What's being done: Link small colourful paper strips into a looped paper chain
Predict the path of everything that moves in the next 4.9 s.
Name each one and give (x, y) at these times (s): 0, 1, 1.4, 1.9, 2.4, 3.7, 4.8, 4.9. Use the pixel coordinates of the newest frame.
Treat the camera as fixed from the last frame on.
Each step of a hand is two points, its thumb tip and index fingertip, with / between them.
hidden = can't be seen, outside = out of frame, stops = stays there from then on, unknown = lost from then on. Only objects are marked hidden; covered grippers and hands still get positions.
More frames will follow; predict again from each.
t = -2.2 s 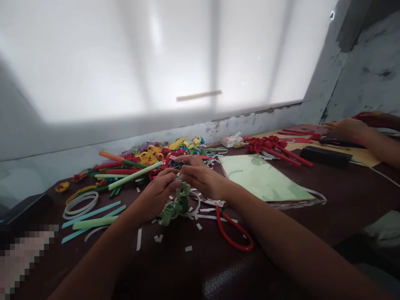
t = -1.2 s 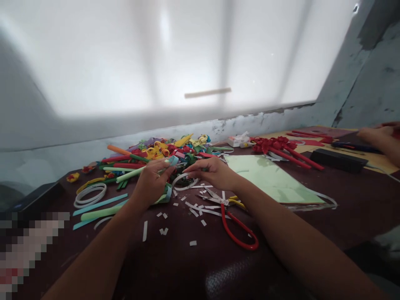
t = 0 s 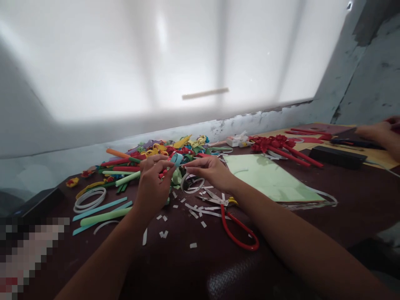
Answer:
green paper chain with a light blue end loop: (176, 177) (177, 185) (179, 186) (180, 187) (181, 189) (186, 180) (183, 189) (182, 188)
thin white tape roll: (193, 182) (191, 191) (195, 191) (192, 194) (195, 195) (196, 186) (198, 189) (198, 189)
left hand: (176, 166)/(172, 165) (184, 170)/(179, 174) (184, 170)/(180, 173) (185, 171)/(180, 176) (186, 173)/(181, 177) (186, 175)/(187, 168) (188, 172)/(184, 174) (186, 171)/(184, 173)
right hand: (186, 170)/(182, 168) (184, 168)/(188, 174) (186, 168)/(190, 170) (186, 171)/(189, 177) (184, 170)/(190, 178) (184, 165)/(188, 170) (180, 181)/(187, 180) (181, 179)/(186, 179)

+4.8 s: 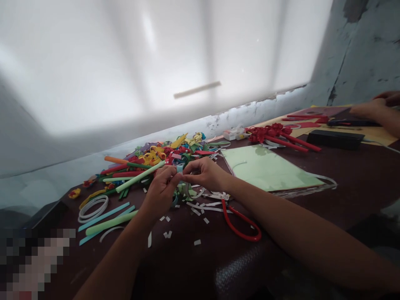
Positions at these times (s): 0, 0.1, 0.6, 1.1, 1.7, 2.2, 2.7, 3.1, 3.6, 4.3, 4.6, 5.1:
green paper chain with a light blue end loop: (181, 189) (180, 189) (178, 189) (179, 189) (177, 188) (171, 187) (172, 189) (173, 187) (175, 188) (171, 188) (171, 189) (177, 186)
thin white tape roll: (194, 188) (194, 188) (196, 184) (195, 183) (189, 180) (190, 182) (191, 184) (188, 188) (189, 185) (190, 181) (194, 175) (194, 183)
left hand: (184, 172)/(181, 175) (183, 171)/(181, 173) (181, 172)/(178, 170) (181, 175)/(178, 172) (176, 168)/(174, 165) (163, 164)/(165, 162) (169, 164)/(173, 163) (173, 167)/(177, 165) (175, 167)/(177, 164) (167, 166)/(169, 166) (162, 165)/(164, 166) (175, 168)/(175, 167)
right hand: (176, 182)/(184, 181) (177, 180)/(183, 180) (180, 175)/(183, 173) (182, 179)/(184, 177) (175, 174)/(178, 175) (177, 172)/(182, 173) (180, 170)/(180, 173) (176, 177)/(178, 181) (173, 174)/(178, 179) (180, 161)/(181, 171) (179, 174)/(178, 168) (178, 170)/(179, 172)

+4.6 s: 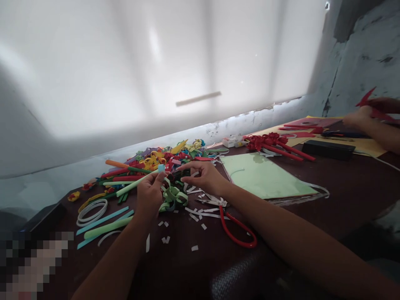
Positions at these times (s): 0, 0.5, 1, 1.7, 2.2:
green paper chain with a light blue end loop: (171, 194) (177, 191) (180, 193) stops
thin white tape roll: (194, 181) (193, 189) (195, 191) stops
left hand: (164, 170)/(165, 171) (175, 174)/(176, 172) (180, 177)/(179, 172) stops

